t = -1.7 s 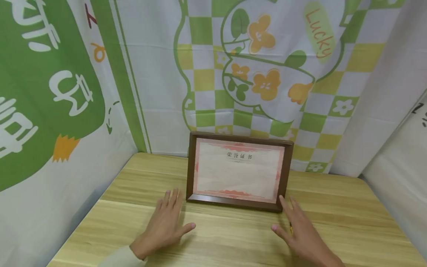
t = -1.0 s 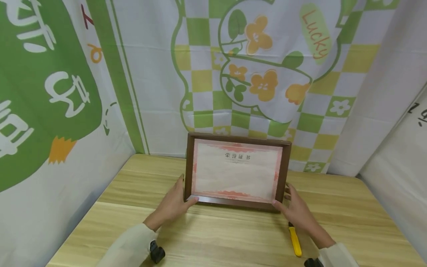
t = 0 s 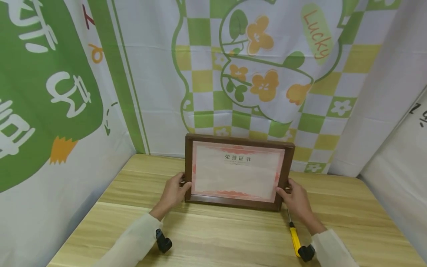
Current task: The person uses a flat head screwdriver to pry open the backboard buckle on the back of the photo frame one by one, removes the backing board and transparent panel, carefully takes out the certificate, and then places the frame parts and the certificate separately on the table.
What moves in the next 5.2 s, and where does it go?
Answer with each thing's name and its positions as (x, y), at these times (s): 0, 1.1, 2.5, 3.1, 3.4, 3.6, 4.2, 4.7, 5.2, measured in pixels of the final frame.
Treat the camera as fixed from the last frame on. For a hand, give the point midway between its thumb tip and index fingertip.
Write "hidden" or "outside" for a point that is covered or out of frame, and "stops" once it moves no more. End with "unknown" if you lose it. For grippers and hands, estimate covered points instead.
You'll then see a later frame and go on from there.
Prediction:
brown wooden photo frame: (238, 172) (236, 196) (227, 223) (228, 223) (229, 222) (229, 224) (228, 226) (226, 220) (226, 219)
left hand: (186, 178) (182, 187) (179, 196) (185, 183) (192, 186) (192, 190) (195, 199) (189, 201) (187, 208)
right hand: (271, 183) (270, 192) (266, 211) (268, 218) (267, 212) (266, 206) (261, 198) (282, 204) (286, 231)

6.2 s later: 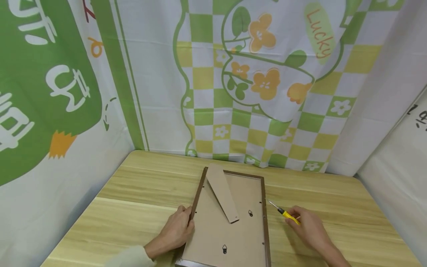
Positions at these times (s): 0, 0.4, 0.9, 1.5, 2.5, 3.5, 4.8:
yellow-handled flat head screwdriver: (287, 215) (251, 216) (219, 210) (216, 210) (204, 198) (207, 198) (218, 182)
right hand: (277, 216) (243, 214) (218, 210) (213, 209) (201, 203) (206, 201) (217, 185)

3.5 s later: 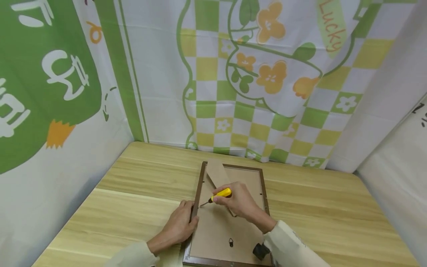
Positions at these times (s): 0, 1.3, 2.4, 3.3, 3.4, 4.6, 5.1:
yellow-handled flat head screwdriver: (218, 197) (224, 180) (221, 176) (232, 177) (234, 176) (249, 179) (249, 180)
left hand: (192, 207) (192, 208) (192, 207) (192, 198) (192, 199) (216, 187) (216, 188)
right hand: (207, 195) (218, 179) (214, 174) (225, 175) (226, 174) (244, 176) (244, 177)

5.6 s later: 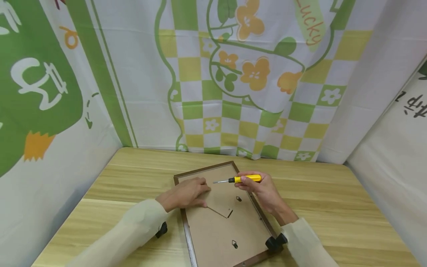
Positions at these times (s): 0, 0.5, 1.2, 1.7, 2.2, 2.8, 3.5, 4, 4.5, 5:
left hand: (203, 196) (199, 196) (198, 202) (200, 210) (203, 216) (200, 212) (189, 184) (182, 191) (178, 205) (180, 214)

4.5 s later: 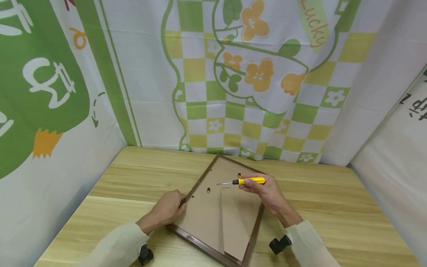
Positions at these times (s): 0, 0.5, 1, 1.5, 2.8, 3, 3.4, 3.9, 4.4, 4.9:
yellow-handled flat head screwdriver: (242, 182) (238, 185) (223, 201) (217, 206) (215, 204) (211, 204) (200, 202) (205, 197) (198, 197) (219, 184)
left hand: (181, 204) (183, 213) (185, 217) (186, 215) (186, 213) (186, 213) (186, 215) (185, 211) stops
right hand: (238, 178) (233, 182) (216, 198) (211, 205) (208, 202) (202, 203) (190, 203) (192, 197) (186, 199) (209, 184)

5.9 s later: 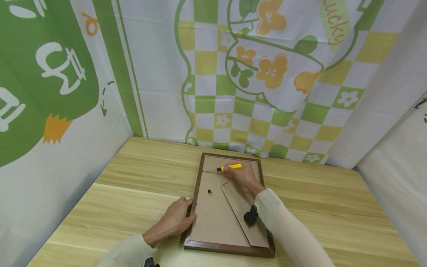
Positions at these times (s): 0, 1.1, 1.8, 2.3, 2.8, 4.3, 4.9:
yellow-handled flat head screwdriver: (225, 168) (210, 161) (209, 159) (214, 158) (228, 169) (322, 209) (346, 208)
right hand: (218, 167) (200, 160) (199, 157) (204, 157) (222, 166) (315, 209) (336, 209)

